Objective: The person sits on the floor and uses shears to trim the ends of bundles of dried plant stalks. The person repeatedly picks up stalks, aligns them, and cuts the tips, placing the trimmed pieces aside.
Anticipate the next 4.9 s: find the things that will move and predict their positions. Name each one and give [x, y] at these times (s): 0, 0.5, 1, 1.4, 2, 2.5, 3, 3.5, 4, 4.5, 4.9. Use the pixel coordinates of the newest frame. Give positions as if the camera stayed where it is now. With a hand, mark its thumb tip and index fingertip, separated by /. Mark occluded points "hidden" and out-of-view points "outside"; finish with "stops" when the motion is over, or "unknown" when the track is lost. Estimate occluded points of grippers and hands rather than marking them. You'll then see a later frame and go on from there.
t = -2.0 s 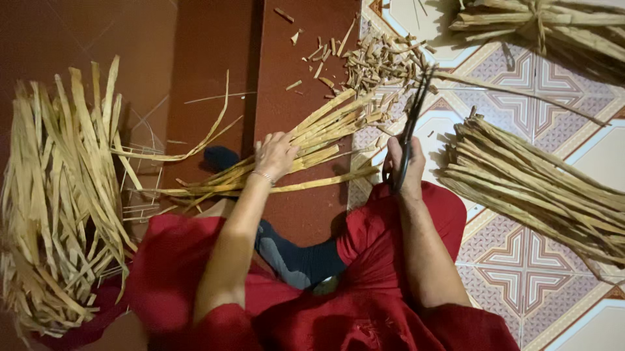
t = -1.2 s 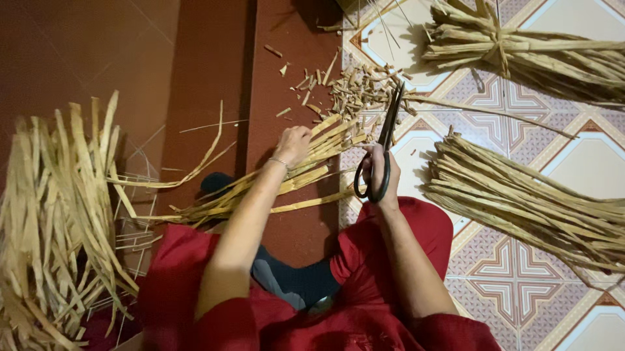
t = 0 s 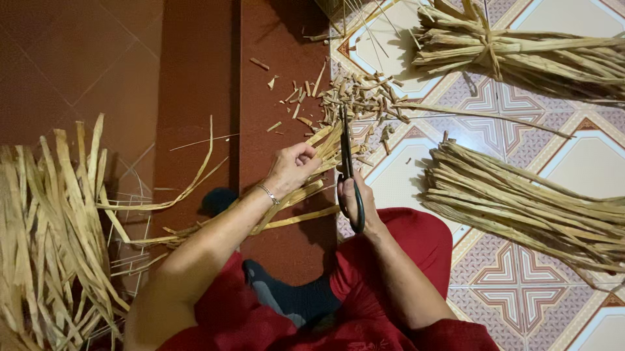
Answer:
black metal shears: [349, 172] [367, 158] [364, 157] [354, 166] [350, 173] [384, 156] [383, 152] [344, 170] [347, 169] [379, 157] [396, 151]
small bunch of dried stalks: [288, 180] [285, 178] [277, 175] [283, 179] [283, 183] [276, 183] [273, 184] [279, 175] [284, 175] [280, 174] [281, 179]
left hand: [316, 162]/[315, 159] [302, 144]/[300, 146] [300, 138]/[294, 137] [310, 148]/[304, 150] [311, 159]/[307, 162] [300, 154]/[300, 154] [310, 155]/[305, 159] [320, 133]/[313, 126] [325, 136]/[316, 132] [311, 143]/[308, 137] [321, 166]/[316, 155]
right hand: [347, 176]/[337, 176] [369, 161]/[352, 162] [365, 159]/[352, 161] [358, 176]/[346, 167] [349, 176]/[344, 183] [387, 158]/[370, 153] [386, 159]/[369, 152] [345, 176]/[333, 170] [348, 176]/[340, 172] [383, 156]/[363, 163] [402, 153]/[379, 152]

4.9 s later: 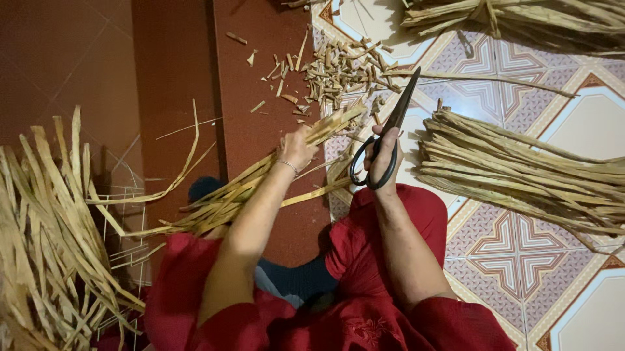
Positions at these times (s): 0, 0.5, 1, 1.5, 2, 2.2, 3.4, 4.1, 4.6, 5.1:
black metal shears: [391, 130] [362, 135] [359, 137] [371, 139] [370, 137] [354, 141] [377, 135] [342, 146] [341, 146] [365, 136]
small bunch of dried stalks: [276, 164] [279, 156] [283, 157] [273, 165] [267, 171] [262, 168] [269, 170] stops
left hand: [317, 149]/[311, 138] [308, 137]/[301, 123] [317, 140]/[313, 129] [295, 137]/[291, 133] [301, 142]/[294, 140] [295, 135]/[288, 133] [302, 146]/[293, 144] [303, 136]/[299, 137] [303, 134]/[301, 136] [301, 135]/[298, 128]
right hand: [397, 131]/[374, 131] [363, 137]/[351, 150] [360, 142]/[352, 157] [376, 138]/[354, 141] [376, 133]/[353, 139] [356, 143]/[345, 149] [385, 132]/[362, 137] [342, 148]/[339, 164] [343, 146]/[337, 153] [366, 136]/[351, 140]

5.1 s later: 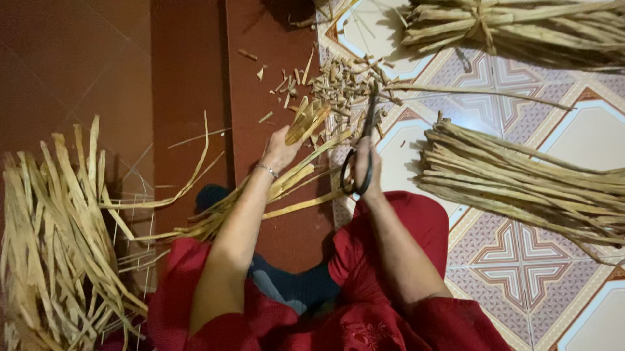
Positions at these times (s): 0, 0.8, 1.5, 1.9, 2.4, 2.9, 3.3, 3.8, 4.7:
black metal shears: [365, 139] [370, 133] [326, 152] stops
small bunch of dried stalks: [271, 171] [259, 175] [269, 167] stops
left hand: [303, 140]/[301, 133] [287, 160]/[284, 156] [296, 139]/[292, 143] [298, 147]/[299, 152] [298, 144]/[297, 148] [298, 144]/[297, 149] stops
right hand: [366, 138]/[351, 143] [372, 130]/[359, 134] [326, 158]/[324, 163] [331, 157]/[327, 165] [330, 160]/[326, 173] [330, 158]/[327, 168] [328, 159]/[326, 165] stops

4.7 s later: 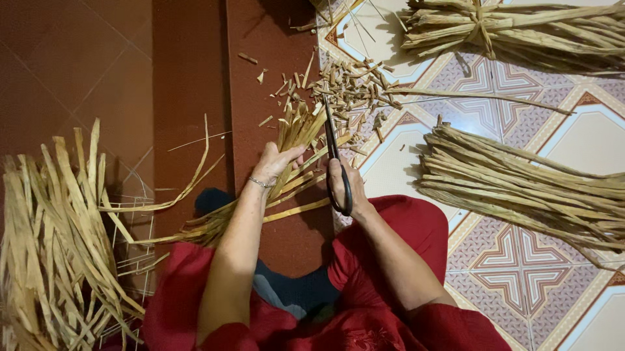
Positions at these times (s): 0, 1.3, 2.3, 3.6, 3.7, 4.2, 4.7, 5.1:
black metal shears: [334, 156] [338, 152] [337, 179] [326, 175] [324, 175] [326, 175] [326, 175] [352, 164]
small bunch of dried stalks: [276, 173] [274, 167] [260, 166] [261, 179] [261, 179] [266, 180] [271, 182] [274, 185]
left hand: [304, 148]/[301, 157] [301, 150]/[288, 152] [287, 142]/[281, 135] [284, 161]/[281, 162] [283, 160]/[281, 162] [291, 163]/[289, 161] [295, 168]/[295, 167] [297, 168]/[296, 170]
right hand: [336, 162]/[329, 167] [338, 157]/[335, 169] [329, 182]/[342, 194] [329, 177]/[326, 195] [328, 179]/[324, 194] [326, 179]/[323, 191] [325, 177]/[322, 182] [356, 162]/[340, 169]

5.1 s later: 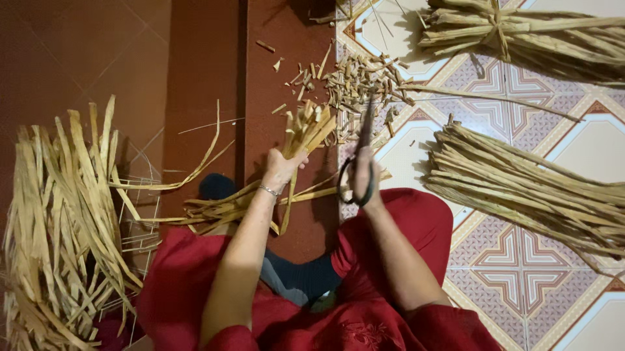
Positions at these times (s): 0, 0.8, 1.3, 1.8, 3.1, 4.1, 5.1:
black metal shears: [362, 151] [428, 135] [331, 145] [319, 141] [334, 136] [329, 158] [325, 165]
small bunch of dried stalks: [281, 168] [298, 163] [250, 141] [244, 148] [258, 158] [258, 160] [268, 158]
left hand: [306, 152]/[304, 154] [322, 156]/[314, 140] [270, 147]/[268, 141] [269, 157]/[268, 152] [277, 170]/[274, 152] [276, 162]/[273, 152] [294, 165]/[287, 165]
right hand: [367, 149]/[349, 156] [433, 137]/[414, 134] [332, 159]/[329, 133] [315, 152]/[315, 132] [332, 147]/[325, 128] [317, 162]/[323, 144] [296, 143]/[294, 134]

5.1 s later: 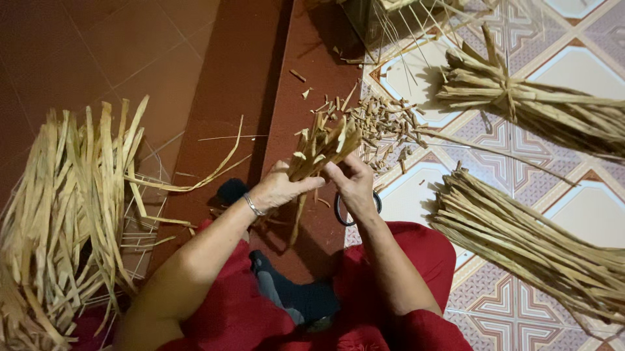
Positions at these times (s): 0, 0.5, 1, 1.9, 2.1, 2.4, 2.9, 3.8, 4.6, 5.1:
black metal shears: [352, 192] [352, 192] [352, 192] [352, 192] [352, 192] [352, 192] [346, 159] [354, 181] [320, 202] [318, 200]
small bunch of dried stalks: [298, 174] [161, 47] [201, 46] [274, 236] [279, 235] [280, 227] [235, 211] [247, 212] [258, 209] [259, 210]
left hand: [320, 183]/[311, 183] [202, 52]/[210, 56] [259, 25]/[301, 23] [187, 295]/[222, 280] [248, 310]/[252, 298] [278, 262]/[244, 212] [250, 205]/[251, 199] [264, 207]/[258, 201] [277, 213]/[266, 197] [275, 213]/[268, 201]
right hand: [327, 163]/[325, 155] [320, 146]/[323, 119] [266, 218]/[296, 92] [293, 216]/[288, 208] [278, 230]/[274, 222] [272, 238]/[262, 226] [354, 170]/[359, 150] [353, 201]/[355, 187] [320, 217]/[322, 193] [320, 217]/[321, 199]

